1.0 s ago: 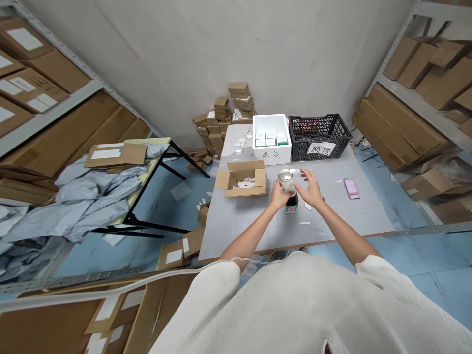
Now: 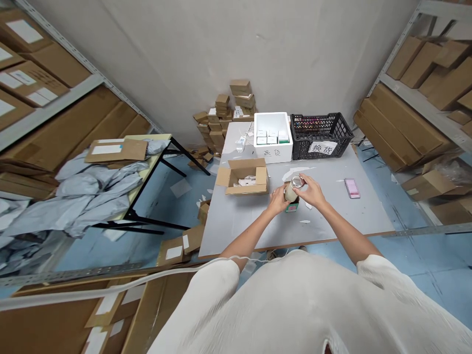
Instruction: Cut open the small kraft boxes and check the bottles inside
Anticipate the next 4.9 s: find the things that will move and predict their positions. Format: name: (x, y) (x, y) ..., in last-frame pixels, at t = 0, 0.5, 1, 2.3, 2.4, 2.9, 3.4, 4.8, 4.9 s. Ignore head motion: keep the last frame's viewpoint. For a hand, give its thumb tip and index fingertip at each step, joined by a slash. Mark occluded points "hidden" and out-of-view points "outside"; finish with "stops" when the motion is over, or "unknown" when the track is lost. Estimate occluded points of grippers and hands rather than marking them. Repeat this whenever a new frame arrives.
white bottle with silver cap: (294, 188) (293, 194) (292, 198) hidden hidden hidden hidden hidden hidden
green and white product carton: (292, 206) (291, 204) (290, 203) (292, 201) (292, 202) (293, 201) (293, 201) (292, 148) (291, 141)
left hand: (291, 202)/(288, 186) (289, 203)/(287, 188) (288, 205)/(286, 190) (288, 200)/(286, 191) (286, 199)/(286, 193) (290, 204)/(290, 198) (290, 204)/(290, 198) (282, 197)/(287, 195) (281, 193)/(286, 191)
right hand: (294, 188)/(297, 173) (294, 199)/(292, 184) (293, 204)/(292, 193) (298, 199)/(296, 191) (298, 199)/(296, 192) (298, 203)/(297, 196) (297, 204)/(296, 197) (303, 155)/(304, 148) (301, 147)/(302, 141)

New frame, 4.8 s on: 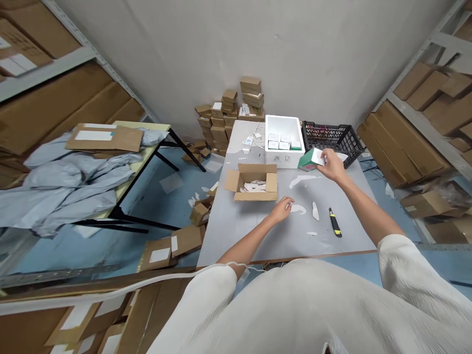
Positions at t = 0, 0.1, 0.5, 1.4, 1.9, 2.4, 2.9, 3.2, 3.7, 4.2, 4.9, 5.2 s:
green and white product carton: (311, 159) (310, 152) (301, 133) (293, 146) (296, 145) (296, 145) (296, 145) (296, 145) (296, 145) (296, 145) hidden hidden
open kraft box with paper padding: (254, 183) (254, 183) (254, 183) (254, 183) (254, 183) (254, 185) (230, 197) (196, 203) (186, 216) hidden hidden hidden
left hand: (290, 206)/(295, 203) (289, 201)/(294, 199) (289, 196)/(293, 194) (290, 194)/(294, 192) (285, 192)/(290, 189) (256, 203)/(258, 193) (240, 217)/(241, 205) (221, 227)/(220, 213) (219, 238)/(214, 223) (224, 267)/(216, 252) (162, 348)/(148, 332) outside
right hand: (317, 166)/(319, 159) (316, 158)/(318, 151) (304, 139)/(306, 132) (293, 146)/(293, 145) (291, 162)/(288, 158) (273, 194)/(273, 190) (254, 203)/(255, 197) (231, 211)/(228, 208) (233, 219)/(230, 217) (233, 241)/(231, 240) (176, 296)/(175, 294) (143, 333)/(142, 331)

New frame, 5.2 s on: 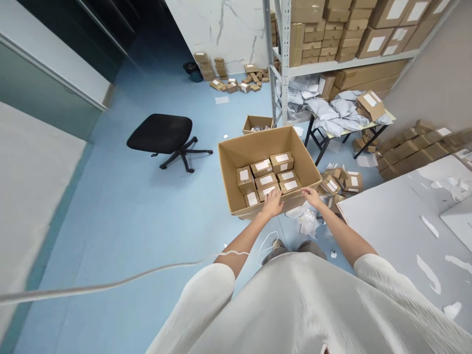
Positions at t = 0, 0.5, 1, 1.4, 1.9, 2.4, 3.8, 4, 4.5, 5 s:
small sealed kraft box with white label: (245, 178) (245, 178) (245, 178) (245, 178) (241, 178) (243, 180) (284, 146) (322, 151) (425, 230) outside
left hand: (281, 202)/(284, 192) (268, 195)/(269, 189) (266, 194)/(267, 190) (258, 195)/(255, 191) (248, 195)/(241, 190) (250, 194)/(240, 193) (275, 165)/(273, 155) (306, 169)/(305, 158) (388, 228)/(389, 216) (440, 276)/(446, 264)
right hand: (302, 193)/(300, 191) (292, 180)/(289, 179) (286, 185)/(283, 184) (279, 190)/(276, 189) (255, 196)/(249, 188) (258, 200)/(252, 193) (288, 179)/(291, 164) (317, 187)/(324, 172) (404, 257)/(411, 243) (450, 307)/(459, 294)

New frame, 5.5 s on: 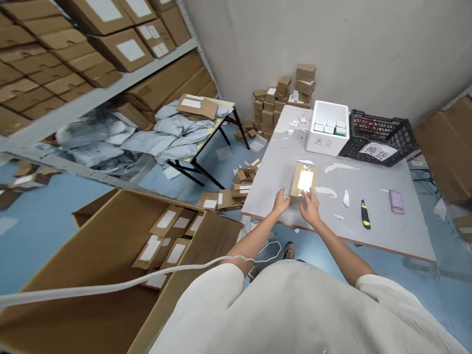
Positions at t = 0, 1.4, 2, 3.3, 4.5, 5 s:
small sealed kraft box with white label: (304, 182) hidden hidden hidden (318, 182) (318, 182)
long sealed kraft box with white label: (166, 220) (166, 220) (166, 220) (172, 222) (120, 239) (227, 214)
left hand: (288, 198)/(285, 188) (134, 279)/(128, 275) (160, 265)/(156, 261) (167, 259)/(166, 254) (73, 273)/(63, 263) (200, 228)/(196, 215)
right hand: (301, 205)/(301, 193) (153, 252)/(147, 250) (167, 239)/(162, 235) (176, 232)/(157, 225) (134, 253)/(67, 255) (233, 232)/(203, 214)

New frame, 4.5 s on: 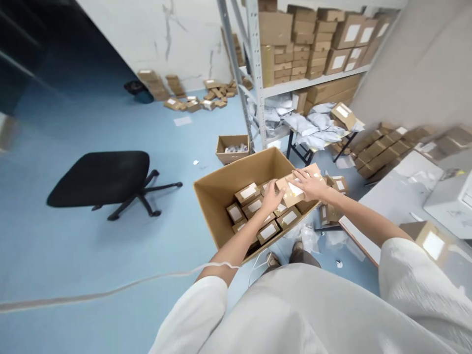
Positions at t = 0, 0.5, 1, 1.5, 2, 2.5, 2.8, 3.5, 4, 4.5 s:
long sealed kraft box with white label: (301, 185) (356, 214) (386, 223) (398, 225) stops
left hand: (283, 189)/(279, 179) (345, 212)/(342, 201) (379, 229)/(376, 215) (391, 227)/(391, 211) (359, 215)/(358, 200) (285, 212)/(284, 200) (264, 215)/(260, 204) (254, 209)/(249, 204) (253, 211)/(250, 206) (251, 213)/(248, 208)
right hand: (304, 199)/(287, 177) (361, 232)/(349, 204) (385, 236)/(383, 213) (396, 233)/(398, 217) (368, 216)/(367, 202) (303, 208)/(298, 195) (284, 204)/(277, 195) (258, 194)/(253, 188) (249, 196)/(244, 186) (250, 195)/(243, 187)

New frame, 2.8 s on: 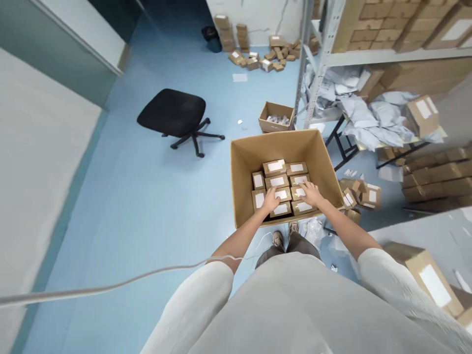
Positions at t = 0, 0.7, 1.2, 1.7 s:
left hand: (278, 197)/(279, 185) (272, 186)/(270, 179) (271, 187)/(270, 181) (268, 188)/(267, 182)
right hand: (301, 196)/(298, 183) (281, 173)/(278, 165) (272, 171)/(271, 160) (273, 171)/(270, 161)

